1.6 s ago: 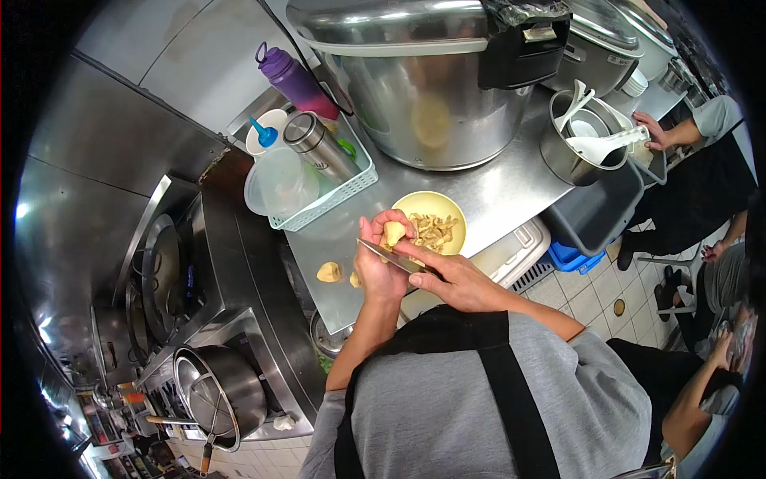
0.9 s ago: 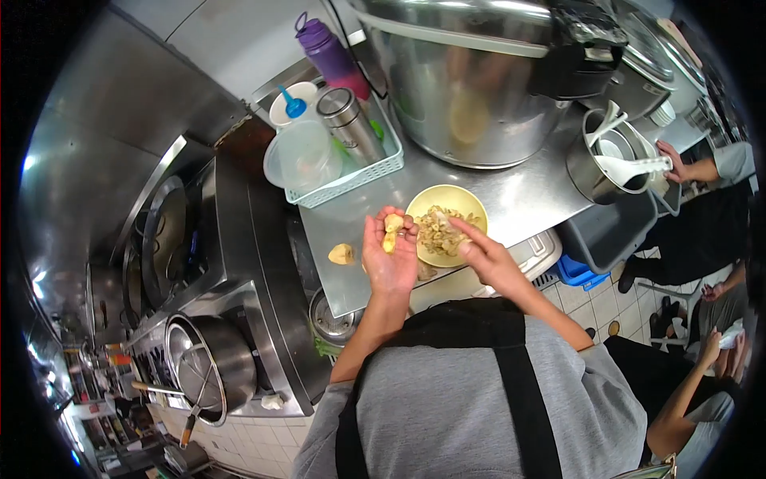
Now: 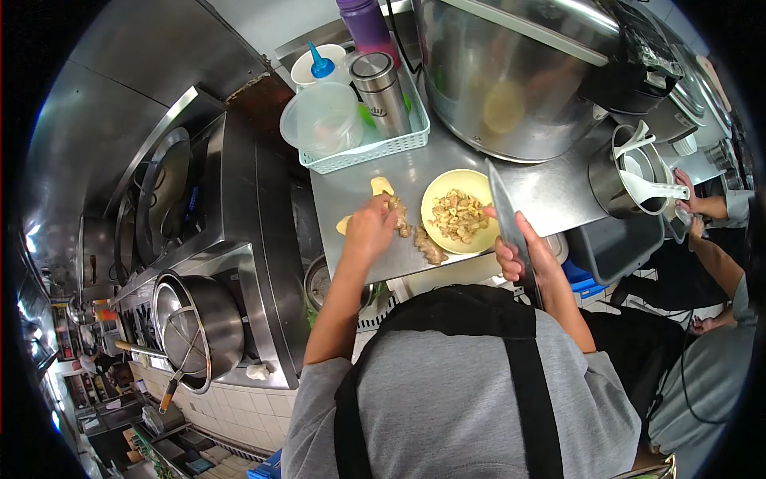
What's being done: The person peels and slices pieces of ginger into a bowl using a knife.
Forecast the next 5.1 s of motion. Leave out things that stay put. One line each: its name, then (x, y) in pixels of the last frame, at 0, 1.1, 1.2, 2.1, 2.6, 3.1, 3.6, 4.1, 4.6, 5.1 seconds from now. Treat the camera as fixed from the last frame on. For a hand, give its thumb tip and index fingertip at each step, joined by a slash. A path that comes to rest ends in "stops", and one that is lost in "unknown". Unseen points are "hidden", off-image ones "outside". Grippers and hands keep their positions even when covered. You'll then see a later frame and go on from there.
kitchen knife with black handle: (512, 234) (433, 220) (420, 219) (406, 249) (468, 210) (446, 228) (447, 202) (449, 202) (445, 234) (442, 226)
elongated ginger piece: (399, 217) (404, 219) (399, 226) (405, 227) (447, 223) (451, 214) (453, 233) (461, 246) (444, 215) (448, 218)
left hand: (394, 216)/(385, 198) (419, 222)/(409, 204) (413, 228)/(400, 210) (396, 237)/(394, 209) (438, 232)/(439, 202) (440, 230)/(440, 205) (443, 238)/(449, 215) (447, 245)/(455, 224) (436, 231)/(436, 205) (441, 238)/(442, 208)
right hand: (520, 211)/(485, 214) (447, 240)/(450, 199) (437, 239)/(438, 205) (418, 270)/(419, 218) (470, 226)/(474, 196) (458, 248)/(459, 199) (463, 225)/(462, 200) (460, 219)/(465, 207) (458, 254)/(461, 209) (456, 247)/(462, 207)

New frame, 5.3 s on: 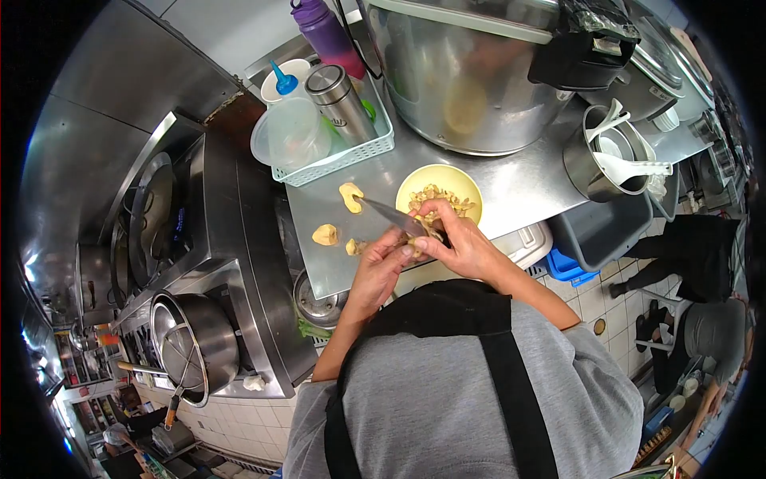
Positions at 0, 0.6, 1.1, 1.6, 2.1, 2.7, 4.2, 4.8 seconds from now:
kitchen knife with black handle: (406, 223) (404, 232) (404, 220) (426, 214) (398, 239) (402, 226) (399, 223) (425, 236)
elongated ginger piece: (415, 242) (404, 216) (414, 228) (418, 235) (409, 223) (414, 217) hidden hidden
left hand: (408, 246)/(412, 218) (398, 230)/(400, 202) (406, 240)/(413, 216) (410, 244)/(417, 218) (398, 236)/(403, 214) (406, 241)/(410, 219) (370, 192)/(376, 210) (398, 198)/(408, 215)
right hand: (419, 243)/(425, 210) (416, 251)/(417, 206) (414, 240)/(420, 202) (425, 217)/(429, 218) (411, 257)/(418, 213) (411, 242)/(418, 210) (406, 247)/(420, 205) (434, 269)/(447, 228)

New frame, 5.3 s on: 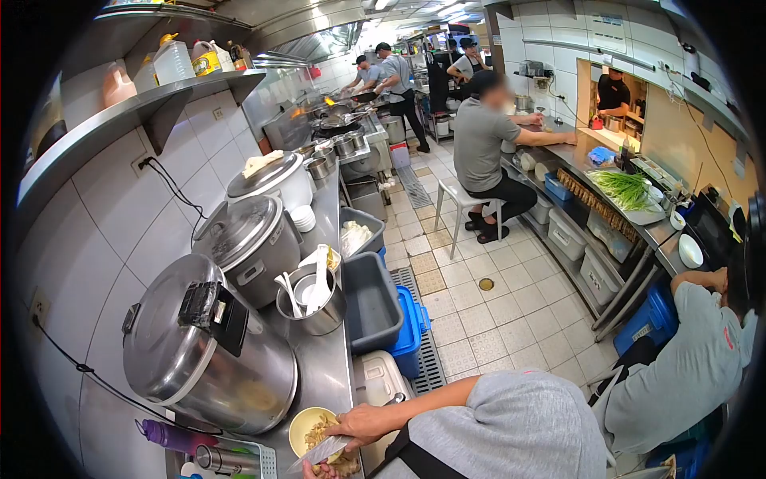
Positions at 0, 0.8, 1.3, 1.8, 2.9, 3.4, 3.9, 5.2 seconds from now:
kitchen knife with black handle: (324, 451) (307, 447) (317, 473) (302, 467) (309, 478) (306, 478) outside outside
left hand: (302, 463)/(319, 470) (311, 467)/(301, 454) (315, 467)/(304, 460) (330, 463)/(315, 459) (328, 473)/(317, 467) (329, 471)/(318, 465) (327, 476)/(313, 473) (312, 476)/(303, 470)
right hand: (352, 449)/(326, 431) (331, 451)/(307, 433) (340, 468)/(298, 452) (321, 463)/(306, 451) (329, 473)/(302, 458) (326, 471)/(307, 456) (330, 473)/(312, 459) (341, 476)/(301, 463)

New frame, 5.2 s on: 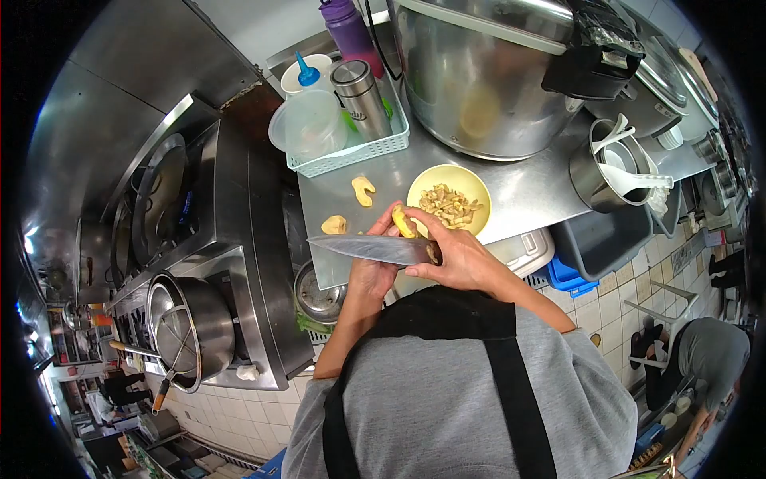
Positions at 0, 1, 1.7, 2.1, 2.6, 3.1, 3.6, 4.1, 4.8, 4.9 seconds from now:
kitchen knife with black handle: (385, 249) (385, 235) (388, 234) (415, 197) (386, 242) (409, 204) (390, 233) (390, 225) (416, 186) (399, 212)
elongated ginger piece: (403, 224) (407, 223) (407, 220) (416, 232) (407, 220) (425, 239) (409, 215) (413, 213) (419, 223) (413, 231)
left hand: (395, 226)/(399, 205) (404, 237)/(405, 214) (402, 236)/(400, 211) (410, 236)/(413, 213) (396, 224)/(402, 207) (411, 236)/(417, 213) (400, 219)/(403, 202) (404, 224)/(404, 203) (411, 226)/(416, 205) (404, 223)/(408, 204)
right hand: (409, 274)/(412, 211) (408, 260)/(417, 219) (411, 261)/(415, 207) (419, 224)/(425, 198) (408, 267)/(416, 201) (416, 226)/(423, 200) (415, 260)/(418, 196) (412, 250)/(419, 199) (424, 219)/(428, 196) (419, 239)/(423, 194)

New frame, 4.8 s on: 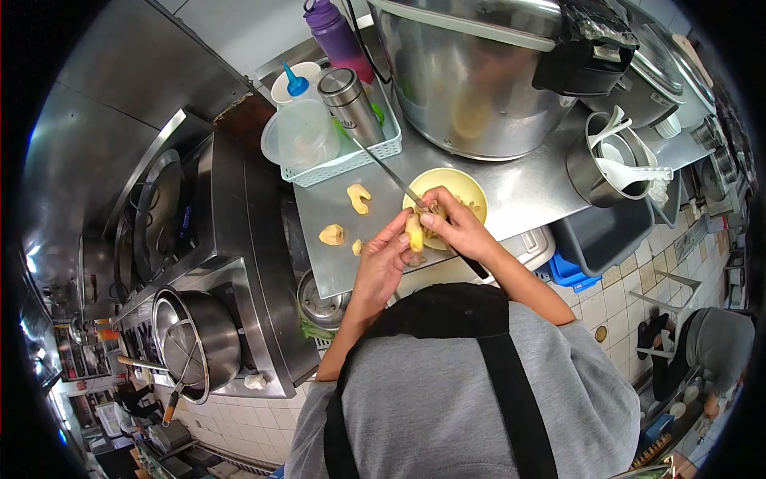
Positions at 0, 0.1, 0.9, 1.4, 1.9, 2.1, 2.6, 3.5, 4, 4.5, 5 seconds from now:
kitchen knife with black handle: (409, 194) (393, 221) (386, 237) (416, 192) (385, 234) (384, 235) (387, 229) (391, 230) (388, 230) (437, 204) (386, 230)
elongated ginger piece: (414, 231) (409, 239) (408, 222) (411, 235) (406, 222) (406, 223) (403, 244) hidden hidden (402, 236) (405, 224)
left hand: (406, 234)/(410, 213) (399, 231)/(403, 211) (398, 230)/(399, 209) (406, 237)/(412, 216) (395, 236)/(400, 217) (394, 237)/(399, 218) (390, 235)/(396, 216) (398, 238)/(398, 224) (402, 243)/(401, 227) (404, 243)/(402, 224) (399, 235)/(395, 220)
right hand: (418, 227)/(423, 203) (414, 247)/(417, 202) (409, 263)/(412, 208) (420, 215)/(428, 202) (408, 261)/(413, 211) (407, 262)/(412, 215) (411, 255)/(413, 209) (414, 258)/(414, 216) (412, 255)/(416, 223) (433, 207)/(433, 197) (412, 258)/(413, 215)

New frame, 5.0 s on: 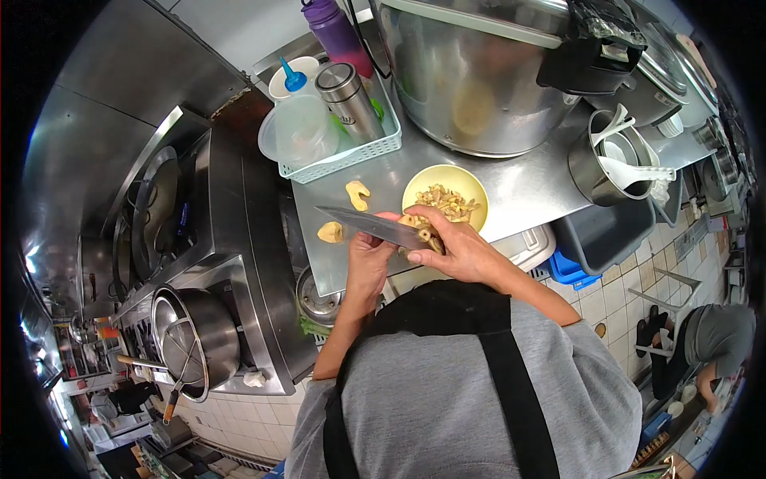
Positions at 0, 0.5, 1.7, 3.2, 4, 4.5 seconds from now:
kitchen knife with black handle: (385, 229) (397, 203) (385, 240) (389, 209) (431, 196) (467, 172)
elongated ginger piece: (405, 223) (418, 244) (403, 228) (332, 211) stops
left hand: (398, 234)/(394, 218) (426, 254)/(423, 233) (394, 239)/(391, 223) (393, 208)/(396, 194) (353, 233)/(346, 218) (368, 247)/(363, 235)
right hand: (412, 258)/(413, 213) (410, 225)/(419, 211) (414, 269)/(412, 218) (423, 216)/(425, 203) (446, 221)/(445, 192) (471, 209)/(464, 200)

